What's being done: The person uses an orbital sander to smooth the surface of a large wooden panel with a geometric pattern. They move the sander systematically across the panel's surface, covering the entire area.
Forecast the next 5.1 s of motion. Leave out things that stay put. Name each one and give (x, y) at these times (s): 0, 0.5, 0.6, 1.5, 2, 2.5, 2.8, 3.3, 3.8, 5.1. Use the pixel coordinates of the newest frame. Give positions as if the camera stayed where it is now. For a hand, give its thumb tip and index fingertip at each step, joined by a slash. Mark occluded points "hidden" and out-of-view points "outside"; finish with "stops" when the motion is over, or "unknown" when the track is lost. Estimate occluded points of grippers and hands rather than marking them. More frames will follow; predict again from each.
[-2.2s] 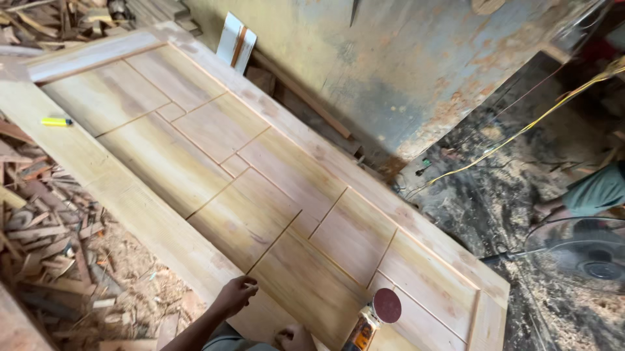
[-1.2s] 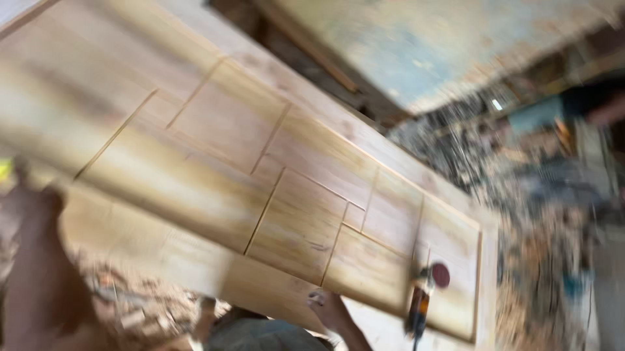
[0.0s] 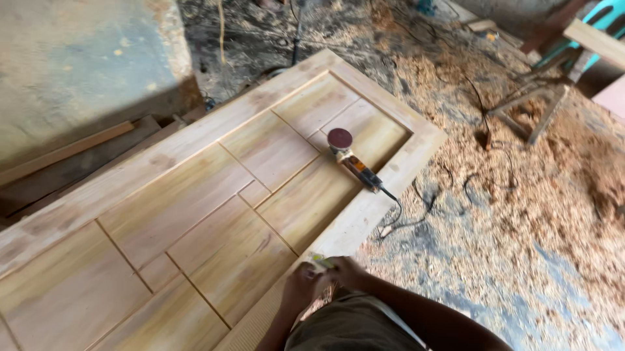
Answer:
orange and black disc sander: (353, 163) (353, 163) (353, 163) (353, 163) (353, 163) (353, 163) (353, 163) (309, 193) (324, 176) (292, 192)
left hand: (322, 274)/(316, 270) (431, 302)/(418, 312) (434, 305)/(417, 309) (439, 283)/(434, 283) (475, 275)/(463, 279) (426, 250)/(432, 246) (353, 225)/(339, 226) (323, 242)/(310, 248) (354, 252)/(342, 243) (347, 237)/(344, 230)
right hand: (329, 273)/(324, 269) (407, 330)/(412, 344) (420, 340)/(425, 348) (449, 305)/(453, 310) (498, 309)/(493, 317) (467, 282)/(469, 290) (391, 237)/(389, 232) (335, 243)/(334, 250) (334, 208)/(322, 213) (312, 219)/(312, 215)

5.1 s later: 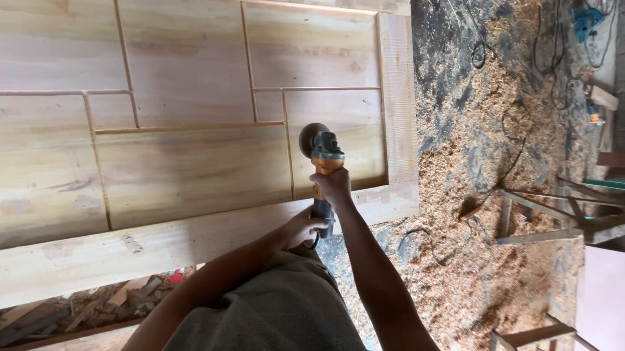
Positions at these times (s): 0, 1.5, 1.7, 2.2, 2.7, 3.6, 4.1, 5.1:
orange and black disc sander: (326, 171) (335, 132) (306, 129) (337, 127) (386, 119) (417, 95) (441, 82) (450, 82)
left hand: (325, 225)/(329, 211) (338, 195)/(333, 188) (316, 196)/(312, 190) (333, 193)/(329, 186) (346, 193)/(343, 191) (357, 182)/(354, 176) (350, 174)/(348, 170) (338, 171)/(338, 170)
right hand: (313, 178)/(317, 171) (312, 160)/(324, 153) (283, 165)/(298, 153) (304, 162)/(316, 153) (318, 167)/(328, 154) (339, 145)/(350, 144) (334, 138)/(346, 135) (328, 134)/(339, 133)

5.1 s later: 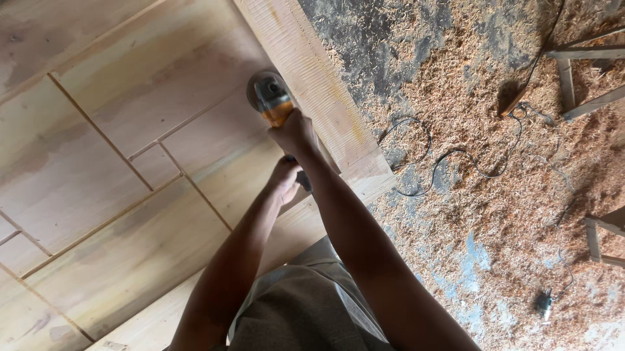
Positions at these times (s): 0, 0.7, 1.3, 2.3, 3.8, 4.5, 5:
orange and black disc sander: (279, 114) (281, 109) (285, 99) (277, 197) (351, 199) (333, 133) (344, 153)
left hand: (309, 161)/(309, 158) (308, 158)/(308, 157) (314, 149)/(316, 147) (326, 213)/(323, 207) (390, 233)/(384, 223) (367, 174)/(364, 168) (378, 195)/(374, 188)
right hand: (271, 131)/(289, 117) (271, 127)/(287, 115) (275, 119)/(292, 108) (281, 212)/(286, 189) (345, 217)/(355, 199) (325, 150)/(338, 136) (337, 170)/(348, 155)

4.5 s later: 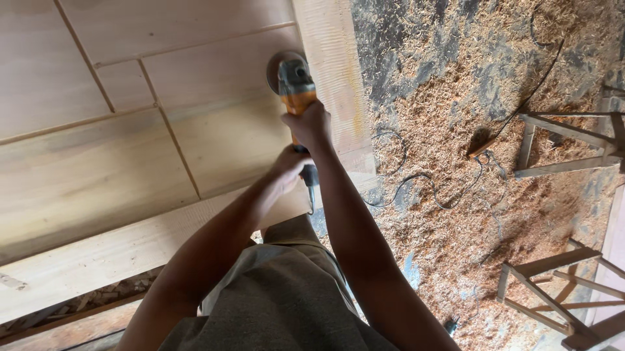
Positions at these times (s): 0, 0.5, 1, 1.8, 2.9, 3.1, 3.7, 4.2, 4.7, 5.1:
orange and black disc sander: (299, 102) (303, 128) (315, 168) (248, 194) (275, 182) (244, 178) (273, 158) (224, 158) (109, 190) (225, 151)
left hand: (319, 158)/(318, 152) (323, 183)/(321, 176) (333, 216)/(330, 204) (273, 244)/(272, 227) (293, 235)/(291, 221) (273, 230)/(272, 218) (294, 214)/(292, 202) (255, 210)/(252, 200) (176, 207)/(183, 203) (261, 204)/(258, 197)
right hand: (284, 116)/(303, 109) (290, 141)/(307, 132) (300, 179)/(317, 169) (228, 211)/(249, 197) (256, 196)/(272, 187) (225, 195)/(243, 180) (256, 172)/(269, 163) (205, 175)/(226, 163) (102, 212)/(117, 182) (200, 171)/(219, 159)

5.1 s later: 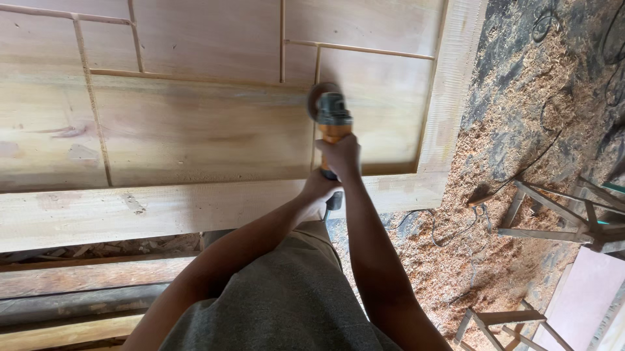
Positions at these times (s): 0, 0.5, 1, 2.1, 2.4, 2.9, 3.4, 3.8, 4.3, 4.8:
orange and black disc sander: (334, 133) (283, 122) (232, 120) (277, 91) (361, 98) (319, 86) (405, 82) (447, 85) (421, 64) (358, 35)
left hand: (347, 185)/(341, 179) (305, 172)/(302, 168) (274, 157)/(276, 161) (315, 137)/(310, 135) (375, 150)/(368, 143) (346, 137)/(342, 134) (421, 131)/(411, 127) (458, 134)/(447, 126) (431, 117)/(423, 112) (386, 89)/(382, 91)
right hand: (317, 142)/(328, 137) (267, 137)/(287, 123) (227, 139)/(242, 121) (270, 110)/(286, 94) (347, 107)/(359, 102) (312, 96)/(327, 82) (395, 94)/(404, 89) (433, 96)/(439, 95) (410, 73)/(418, 71) (350, 51)/(363, 37)

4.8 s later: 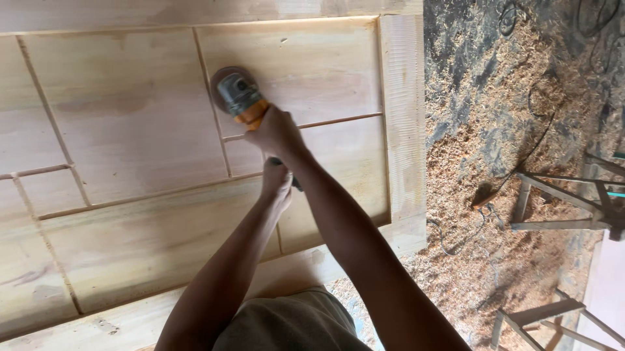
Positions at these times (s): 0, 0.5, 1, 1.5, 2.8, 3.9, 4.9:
orange and black disc sander: (253, 115) (352, 103) (382, 92) (383, 72) (395, 156) (403, 85) (326, 80)
left hand: (300, 157)/(299, 157) (380, 151)/(372, 147) (402, 143)/(395, 139) (409, 123)/(403, 122) (412, 210)/(407, 194) (419, 141)/(408, 126) (366, 130)/(357, 119)
right hand: (245, 136)/(261, 114) (339, 122)/(351, 113) (367, 108)/(373, 102) (373, 89)/(378, 80) (496, 242)/(500, 234) (391, 88)/(393, 90) (312, 93)/(321, 95)

